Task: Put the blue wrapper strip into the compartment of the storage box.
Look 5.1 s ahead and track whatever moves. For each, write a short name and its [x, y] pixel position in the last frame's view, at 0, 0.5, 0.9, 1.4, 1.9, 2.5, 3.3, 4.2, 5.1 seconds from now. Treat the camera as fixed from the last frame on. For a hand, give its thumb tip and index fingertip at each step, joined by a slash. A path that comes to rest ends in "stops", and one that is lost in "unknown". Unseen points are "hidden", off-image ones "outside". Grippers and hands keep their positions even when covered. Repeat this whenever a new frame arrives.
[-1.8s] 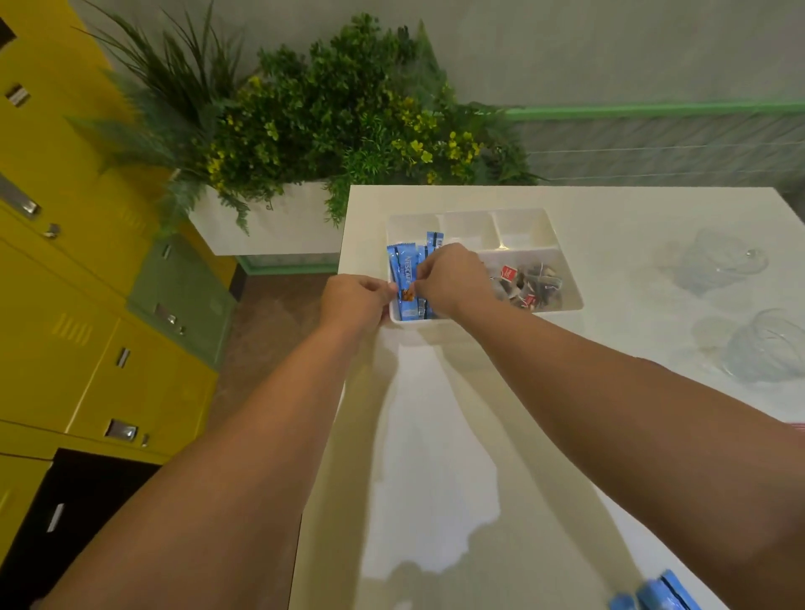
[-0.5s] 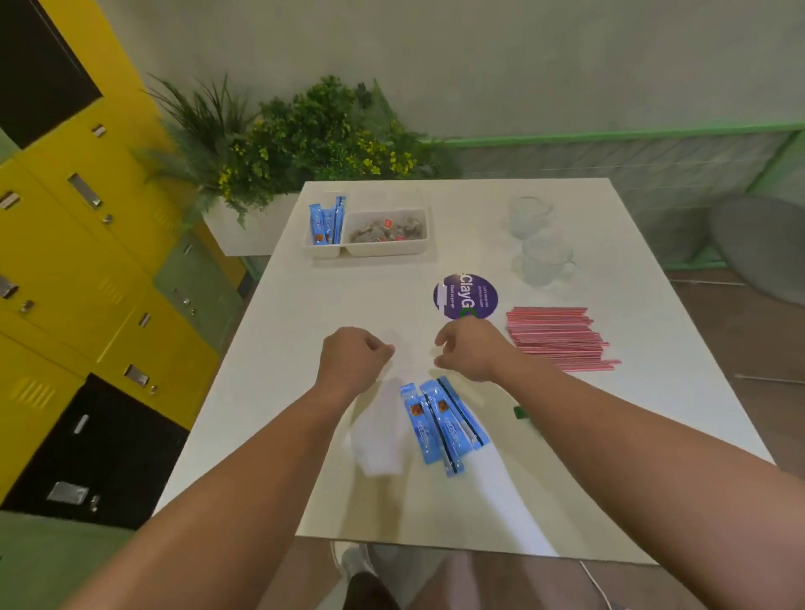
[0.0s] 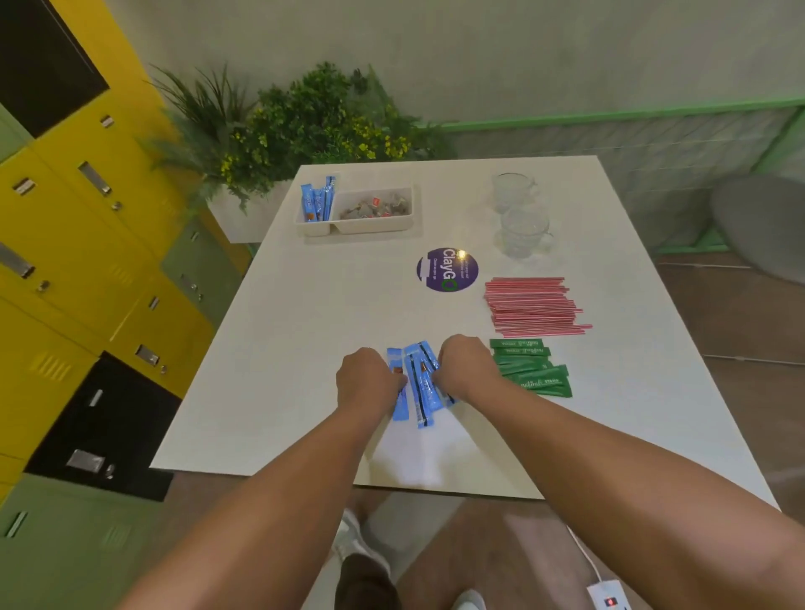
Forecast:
blue wrapper strip: [398, 384] [388, 376] [348, 300] [299, 197] [319, 198] [316, 196] hidden hidden hidden
blue wrapper strip: [436, 372] [433, 362] [402, 292] [367, 205] [361, 190] [342, 193] [317, 216] hidden hidden
blue wrapper strip: [416, 390] [416, 390] [416, 390] [416, 390] [416, 390] [416, 390] [416, 390] [416, 390] [400, 395]
left hand: [401, 378]/[380, 381] [394, 370]/[373, 378] [347, 293]/[344, 311] [303, 199]/[302, 199] [318, 205]/[320, 206] [301, 195]/[305, 195] [296, 205]/[294, 218] [345, 306]/[335, 330] [397, 398]/[387, 400]
right hand: [440, 375]/[450, 373] [449, 365]/[451, 361] [405, 289]/[407, 290] [360, 198]/[358, 192] [351, 176]/[351, 177] [330, 178]/[331, 183] [315, 204]/[319, 207] [389, 292]/[407, 284] [440, 388]/[444, 381]

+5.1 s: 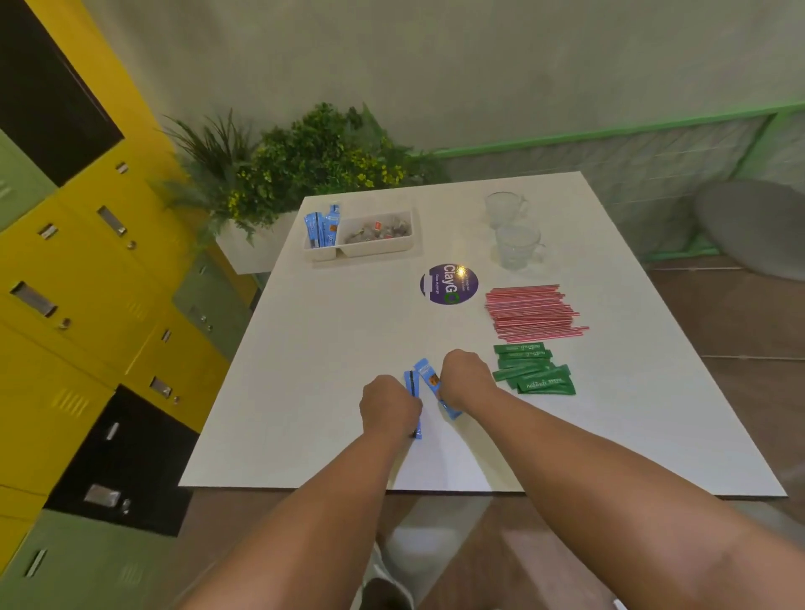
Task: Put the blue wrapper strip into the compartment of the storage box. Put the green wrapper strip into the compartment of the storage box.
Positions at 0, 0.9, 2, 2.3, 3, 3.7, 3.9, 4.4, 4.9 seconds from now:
blue wrapper strip: [413, 404] [348, 298] [329, 239] [328, 239] hidden hidden hidden hidden hidden
blue wrapper strip: [436, 387] [401, 279] [345, 220] [338, 219] [316, 234] stops
left hand: [410, 405]/[401, 407] [351, 294]/[343, 297] [324, 235]/[323, 234] [318, 233]/[316, 231] [303, 234]/[305, 244] [310, 221]/[302, 222] [340, 220]/[336, 225] [466, 305]/[467, 306] [517, 344]/[519, 351]
right hand: [450, 394]/[454, 385] [402, 282]/[400, 276] [340, 217]/[339, 221] [335, 216]/[333, 216] [320, 231]/[322, 232] [354, 219]/[357, 217] [393, 217]/[396, 216] [514, 298]/[509, 296] [535, 345]/[536, 354]

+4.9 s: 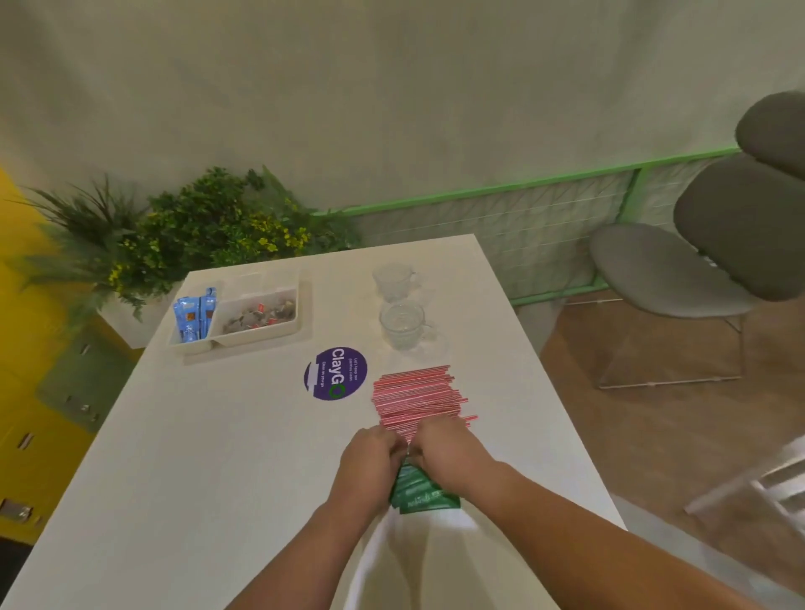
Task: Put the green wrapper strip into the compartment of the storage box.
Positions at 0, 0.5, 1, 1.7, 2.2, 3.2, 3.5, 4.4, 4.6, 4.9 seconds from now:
green wrapper strip: [399, 448] [400, 450] [385, 422] [240, 306] [242, 275] hidden hidden [246, 284] stops
green wrapper strip: [405, 460] [407, 463] [398, 435] [297, 303] [267, 267] [247, 278] [248, 287] [255, 282] stops
left hand: [396, 452]/[401, 459] [391, 448]/[392, 453] [368, 431]/[372, 439] [236, 303]/[240, 305] [242, 275]/[242, 278] [198, 263]/[204, 260] [184, 273]/[187, 263] [246, 318]/[252, 306] [302, 358]/[306, 342] [383, 424]/[388, 413]
right hand: [416, 450]/[419, 459] [426, 452]/[422, 455] [430, 428]/[417, 434] [301, 303]/[297, 302] [269, 268]/[268, 270] [247, 275]/[250, 278] [248, 286]/[251, 287] [293, 298]/[296, 291] [354, 342]/[352, 335] [424, 433]/[422, 419]

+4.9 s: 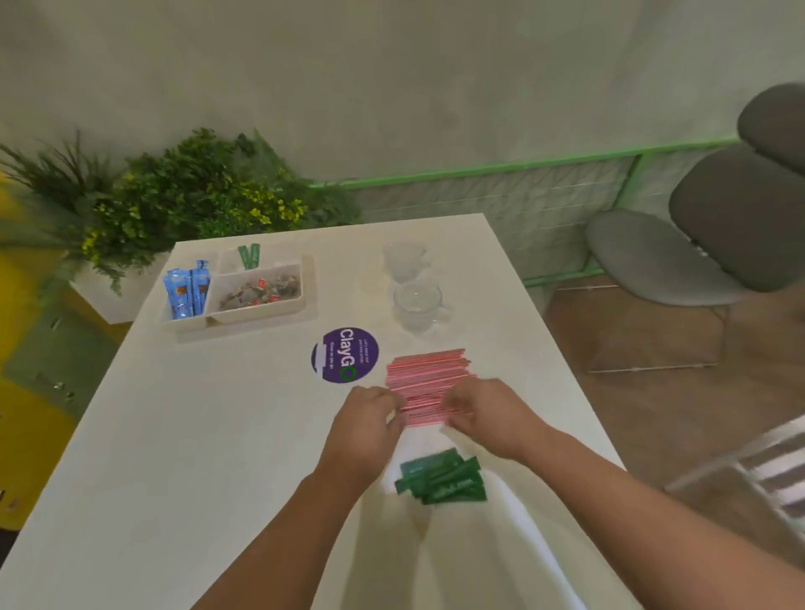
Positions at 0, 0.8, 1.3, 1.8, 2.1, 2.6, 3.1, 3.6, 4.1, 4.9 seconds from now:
green wrapper strip: [429, 462] [440, 456] [363, 358] [238, 267] [228, 235] [248, 251] hidden hidden hidden hidden
green wrapper strip: [453, 474] [452, 472] [420, 397] [316, 271] [282, 233] [281, 237] [257, 237] [222, 247] [224, 259] hidden
left hand: [404, 408]/[407, 397] [416, 461]/[423, 466] [348, 356]/[356, 354] [221, 254]/[230, 257] [222, 231]/[227, 232] [236, 254]/[242, 257] [223, 244]/[231, 250] [155, 253]/[154, 245] [151, 273]/[149, 263] [314, 343]/[295, 303]
right hand: [447, 419]/[443, 404] [465, 460]/[454, 455] [439, 401]/[434, 403] [320, 270]/[317, 280] [292, 237]/[284, 239] [289, 241]/[283, 241] [265, 243]/[262, 245] [233, 248]/[228, 254] [240, 258]/[237, 263] [357, 333]/[356, 317]

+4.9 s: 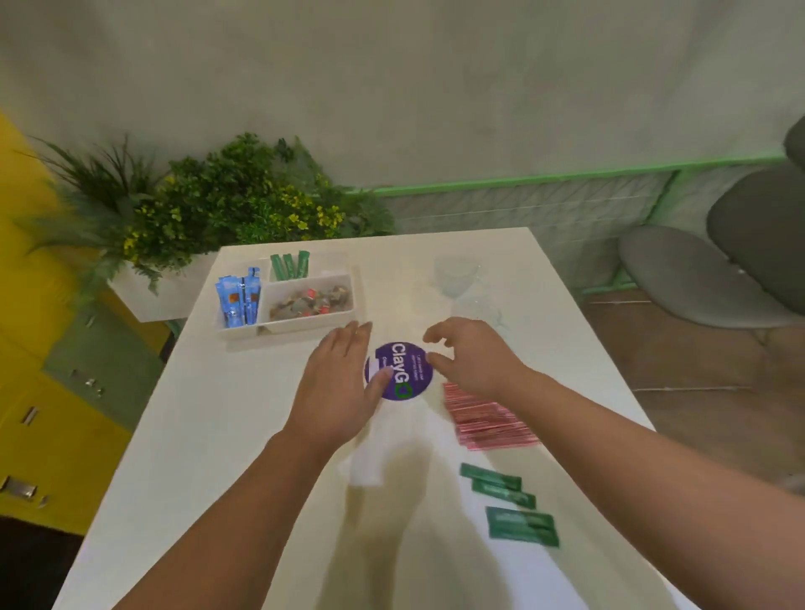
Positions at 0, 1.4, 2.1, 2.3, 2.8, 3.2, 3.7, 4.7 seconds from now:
green wrapper strip: [491, 477] [452, 396] [285, 257] [282, 254] [299, 268] hidden hidden hidden
green wrapper strip: [504, 494] [491, 434] [338, 255] [328, 249] [327, 242] [298, 248] [282, 268] hidden
left hand: [386, 363]/[364, 320] [442, 396]/[440, 402] [283, 254]/[280, 252] [285, 251]/[278, 252] [294, 274]/[285, 270] [273, 239]/[272, 234] [245, 271]/[244, 265] [403, 403]/[398, 384]
right hand: [427, 354]/[424, 337] [512, 435]/[509, 451] [338, 267]/[334, 264] [328, 260]/[327, 257] [325, 249]/[327, 247] [300, 244]/[301, 250] [282, 268]/[286, 270] [441, 385]/[438, 362]

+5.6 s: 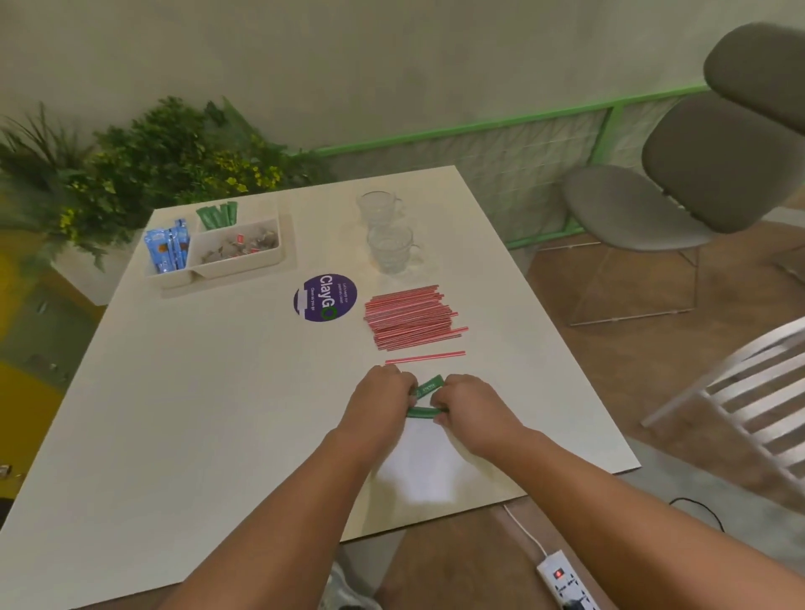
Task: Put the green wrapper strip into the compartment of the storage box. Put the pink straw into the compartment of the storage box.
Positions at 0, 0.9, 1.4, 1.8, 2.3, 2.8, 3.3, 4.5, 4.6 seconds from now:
green wrapper strip: [426, 387] [246, 244] [180, 189] [222, 204] hidden hidden hidden hidden hidden
green wrapper strip: [426, 413] [293, 245] [216, 178] [232, 185] [214, 189] [210, 214] hidden hidden hidden
left hand: [409, 393]/[412, 400] [254, 257]/[257, 260] [192, 204]/[188, 203] [228, 215]/[224, 217] [208, 196]/[205, 204] [165, 205]/[164, 198] [182, 217]/[180, 208] [402, 296]/[397, 283] [401, 296]/[399, 286]
right hand: [436, 412]/[438, 413] [309, 260]/[311, 259] [228, 189]/[232, 195] [245, 191]/[247, 197] [225, 194]/[227, 197] [217, 218]/[222, 222] [212, 205]/[217, 209] [418, 292]/[414, 279] [418, 293]/[414, 285]

